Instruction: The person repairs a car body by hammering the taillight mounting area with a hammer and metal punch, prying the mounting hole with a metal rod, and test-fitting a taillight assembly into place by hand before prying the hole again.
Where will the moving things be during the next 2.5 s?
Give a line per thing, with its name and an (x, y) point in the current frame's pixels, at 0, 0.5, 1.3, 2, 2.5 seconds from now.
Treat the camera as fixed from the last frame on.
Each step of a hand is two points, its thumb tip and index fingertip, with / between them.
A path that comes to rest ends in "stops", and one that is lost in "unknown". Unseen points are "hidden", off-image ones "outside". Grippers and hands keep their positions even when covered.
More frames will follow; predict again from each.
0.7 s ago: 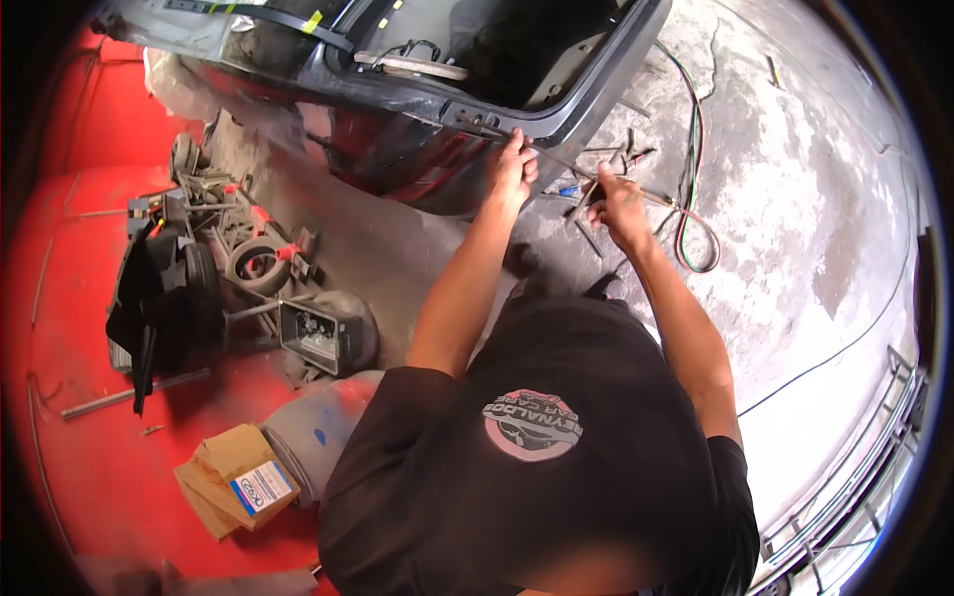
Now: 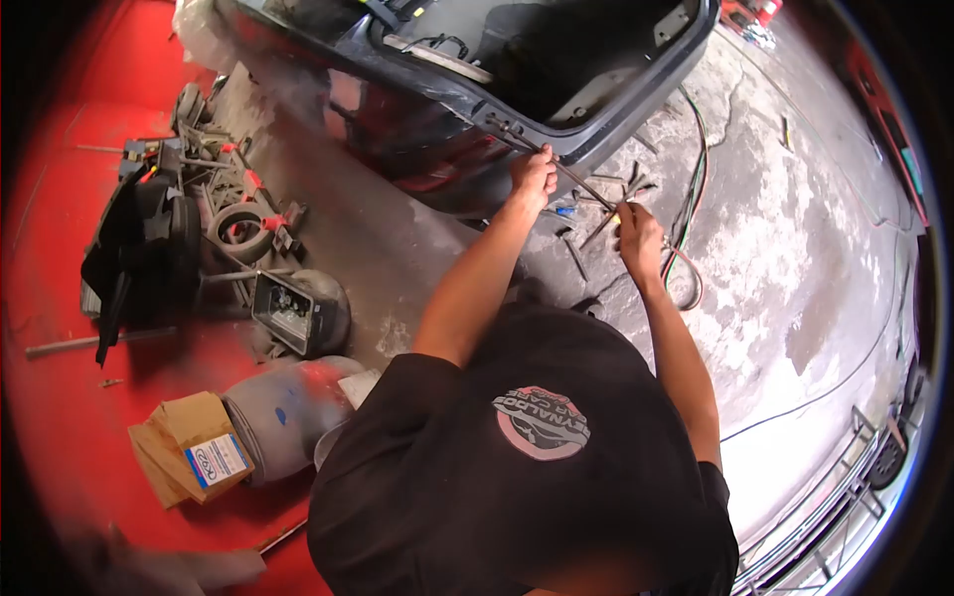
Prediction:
long metal rod with T-handle: (580, 182) (565, 167) (572, 166) (568, 171) (566, 172)
left hand: (551, 144)/(553, 158) (506, 170)/(509, 177) (372, 183)/(375, 183) (372, 182)/(374, 187) (385, 205)/(376, 207)
right hand: (623, 208)/(626, 207) (615, 198)/(613, 214) (619, 205)/(614, 201) (616, 228)/(614, 193) (609, 205)/(625, 199)

